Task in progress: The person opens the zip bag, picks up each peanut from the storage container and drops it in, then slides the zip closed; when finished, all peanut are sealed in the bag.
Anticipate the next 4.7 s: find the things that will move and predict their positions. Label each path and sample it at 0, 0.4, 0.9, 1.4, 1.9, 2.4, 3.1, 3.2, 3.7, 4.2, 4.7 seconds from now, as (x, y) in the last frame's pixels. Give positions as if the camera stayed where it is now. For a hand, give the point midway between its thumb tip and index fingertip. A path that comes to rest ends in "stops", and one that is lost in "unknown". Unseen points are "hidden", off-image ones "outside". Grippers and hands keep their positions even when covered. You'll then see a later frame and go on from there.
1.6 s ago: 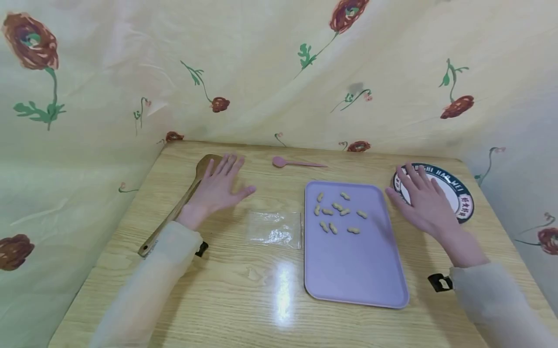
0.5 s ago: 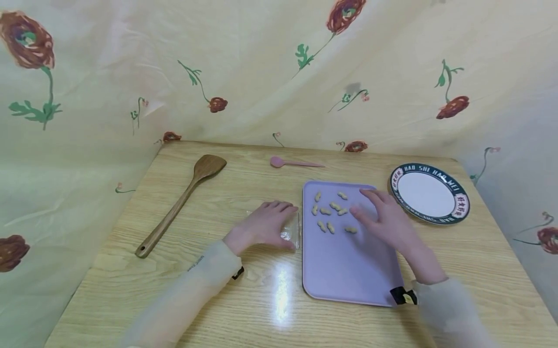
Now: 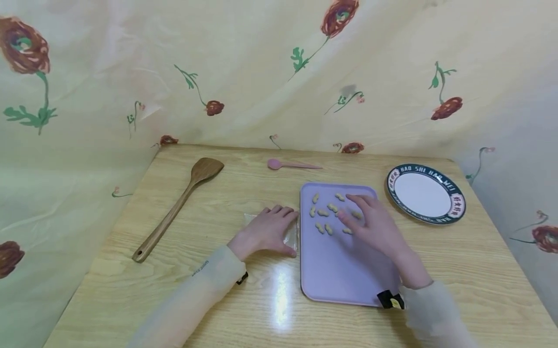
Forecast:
clear plastic zip bag: (284, 235) (284, 235) (287, 232) (287, 229) (285, 230) (285, 223) (290, 218) (290, 218) (290, 218) (289, 215) (289, 213)
left hand: (307, 233) (307, 233) (308, 232) (306, 232) (303, 232) (302, 223) (308, 222) (309, 223) (310, 226) (312, 217) (297, 206)
right hand: (352, 205) (347, 208) (340, 213) (338, 214) (336, 214) (324, 213) (306, 220) stops

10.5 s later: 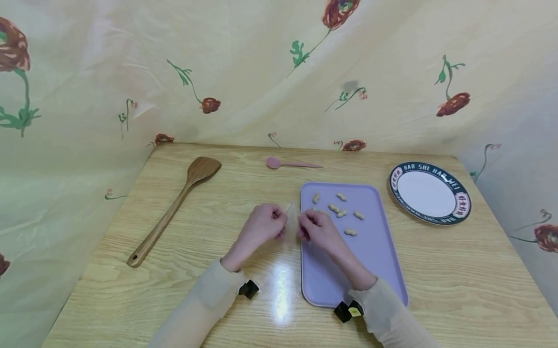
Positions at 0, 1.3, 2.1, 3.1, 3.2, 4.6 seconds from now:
left hand: (294, 222) (282, 222) (278, 225) (294, 216) (301, 222) (298, 226)

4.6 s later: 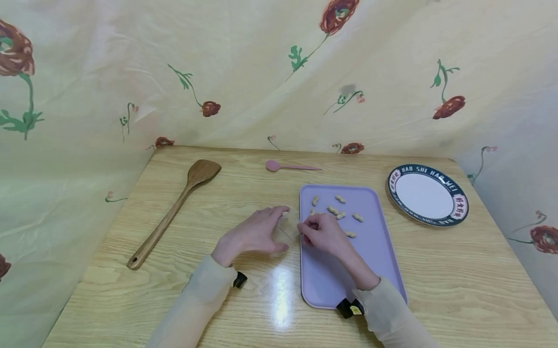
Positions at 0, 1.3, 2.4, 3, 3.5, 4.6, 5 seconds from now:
peanut in shell: (357, 217) (357, 217) (357, 215) (331, 207) (298, 218) hidden hidden
right hand: (310, 231) (366, 207) (367, 215) (342, 208) (311, 221) (302, 227) (314, 218)

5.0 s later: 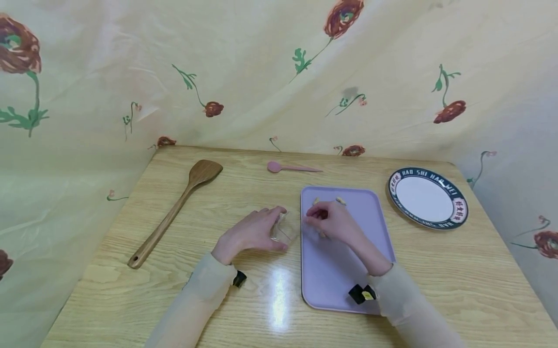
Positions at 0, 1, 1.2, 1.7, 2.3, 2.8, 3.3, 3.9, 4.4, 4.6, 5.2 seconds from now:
peanut in shell: (341, 200) (341, 200) (340, 199) (342, 200) (335, 196) (310, 211) (298, 221) (295, 223) hidden hidden hidden
right hand: (315, 219) (350, 201) (349, 201) (351, 201) (343, 198) (318, 214) (309, 223) (307, 226) (305, 226) (305, 226) (316, 220)

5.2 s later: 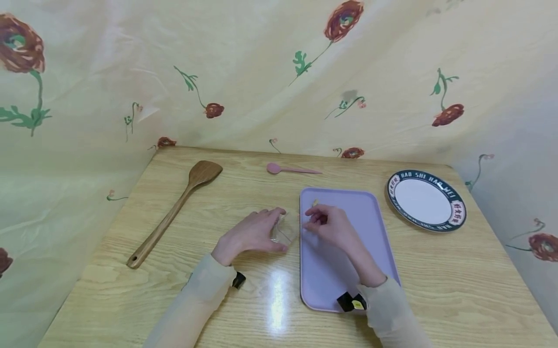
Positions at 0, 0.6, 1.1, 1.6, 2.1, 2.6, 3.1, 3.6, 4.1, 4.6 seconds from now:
peanut in shell: (350, 237) (350, 237) (350, 237) (348, 236) (348, 228) (332, 210) (302, 216) (294, 223) hidden hidden
right hand: (315, 221) (352, 225) (356, 238) (357, 239) (356, 231) (341, 214) (311, 219) (304, 226) stops

